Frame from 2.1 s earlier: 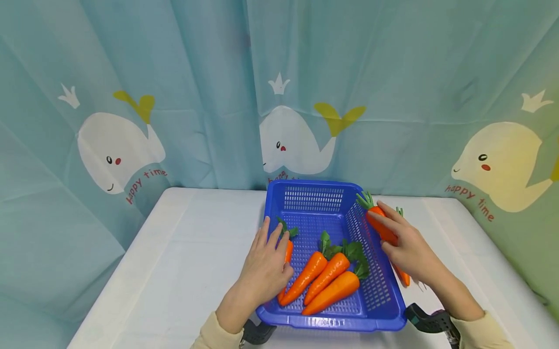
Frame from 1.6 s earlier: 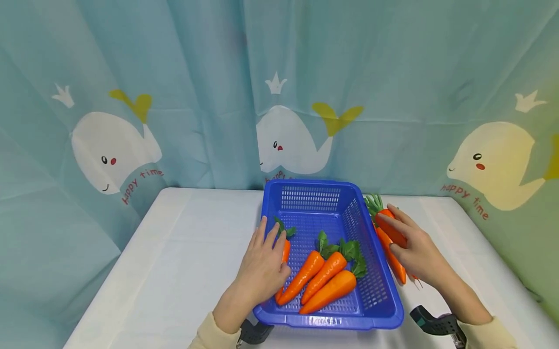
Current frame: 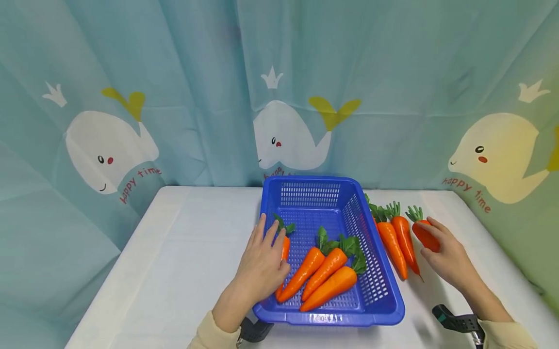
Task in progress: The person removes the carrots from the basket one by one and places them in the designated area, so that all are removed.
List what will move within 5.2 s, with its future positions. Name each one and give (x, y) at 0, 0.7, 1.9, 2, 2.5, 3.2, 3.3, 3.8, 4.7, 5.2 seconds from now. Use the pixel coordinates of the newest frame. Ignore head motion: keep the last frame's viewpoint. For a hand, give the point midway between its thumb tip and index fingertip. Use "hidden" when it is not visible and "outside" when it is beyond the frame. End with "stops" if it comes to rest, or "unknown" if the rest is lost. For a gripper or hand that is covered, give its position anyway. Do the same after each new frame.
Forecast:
orange carrot with spiky green stalks: (428, 238) (418, 251) (432, 251) stops
orange carrot with broad green leaves: (326, 270) (326, 270) (326, 270) (326, 270) (326, 270) (326, 270) (326, 270) (326, 270) (317, 281) (314, 276)
right hand: (420, 238) (415, 235) (375, 203) (369, 205) (335, 217) (320, 239) (319, 238) (298, 249) (303, 278) (313, 275)

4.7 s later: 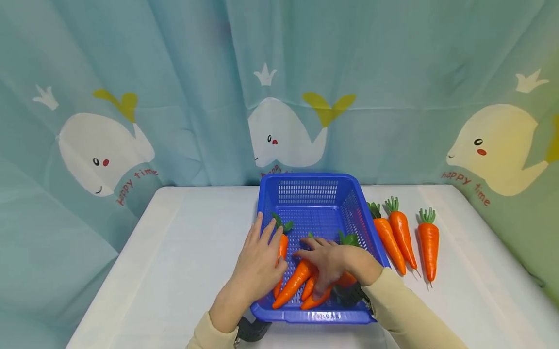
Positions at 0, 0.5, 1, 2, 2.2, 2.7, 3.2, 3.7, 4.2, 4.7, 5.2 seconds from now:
plump light-orange carrot with leafy top: (327, 289) (321, 284) (329, 231) (342, 249) (323, 243) (333, 239) (329, 225) (329, 222) (329, 219) (333, 214) (343, 211)
orange carrot with broad green leaves: (313, 280) (310, 275) (314, 225) (324, 228) (313, 229) stops
slender orange carrot with green leaves: (296, 280) (296, 272) (293, 241) (310, 229) (295, 231) stops
slender orange carrot with dark leaves: (282, 255) (282, 255) (282, 259) (298, 236) (284, 243) stops
right hand: (301, 277) (312, 273) (293, 247) (331, 234) (318, 236) (324, 230) (328, 226) (326, 219) (322, 220) (326, 217) (338, 216)

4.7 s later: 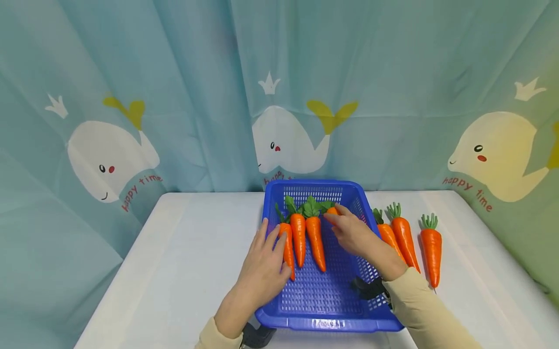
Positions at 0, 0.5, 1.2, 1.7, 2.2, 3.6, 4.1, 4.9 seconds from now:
plump light-orange carrot with leafy top: (336, 219) (347, 216) (355, 215) (375, 214) (403, 220) (434, 244) (439, 256) (439, 256)
right hand: (329, 222) (341, 221) (356, 215) (378, 213) (407, 217) (425, 242) (415, 219) (338, 199)

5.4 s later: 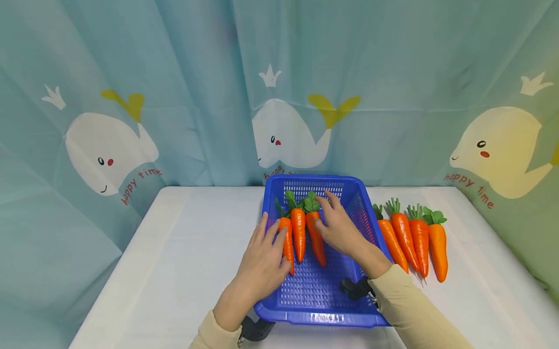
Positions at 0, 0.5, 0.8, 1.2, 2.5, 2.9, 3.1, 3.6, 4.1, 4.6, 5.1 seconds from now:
orange carrot with broad green leaves: (315, 236) (315, 234) (315, 233) (315, 226) (319, 219) (316, 221) (316, 221) (320, 215) (325, 205) (336, 206) (353, 205)
right hand: (316, 209) (313, 222) (311, 230) (313, 230) (316, 223) (315, 225) (315, 224) (317, 219) (322, 209) (333, 212) (351, 209)

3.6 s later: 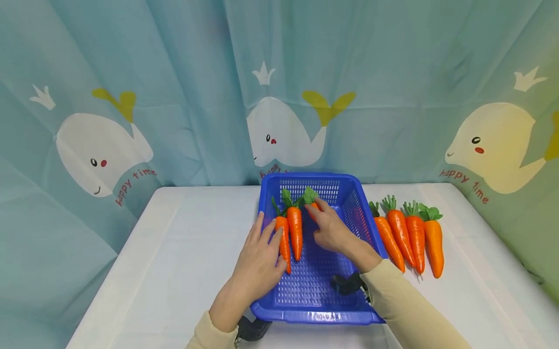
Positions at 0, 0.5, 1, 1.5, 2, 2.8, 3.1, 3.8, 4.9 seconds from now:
orange carrot with broad green leaves: (316, 213) (321, 204) (332, 204) (349, 203) (371, 200) (414, 207) (426, 215) (449, 230) (444, 237)
right hand: (314, 218) (318, 208) (330, 210) (348, 208) (370, 205) (409, 211) (422, 218) (445, 227) (444, 231)

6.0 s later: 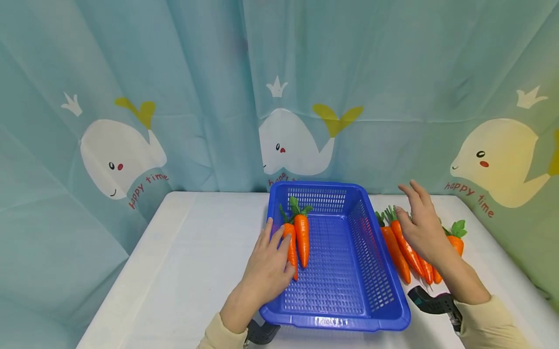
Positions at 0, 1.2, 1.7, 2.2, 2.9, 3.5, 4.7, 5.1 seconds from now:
slender orange carrot with green leaves: (302, 238) (302, 238) (302, 238) (302, 238) (301, 236) (304, 230) (306, 228) (311, 224)
right hand: (400, 196) (327, 214) (318, 224) (315, 227) (300, 226) (303, 231) (307, 229) (309, 227)

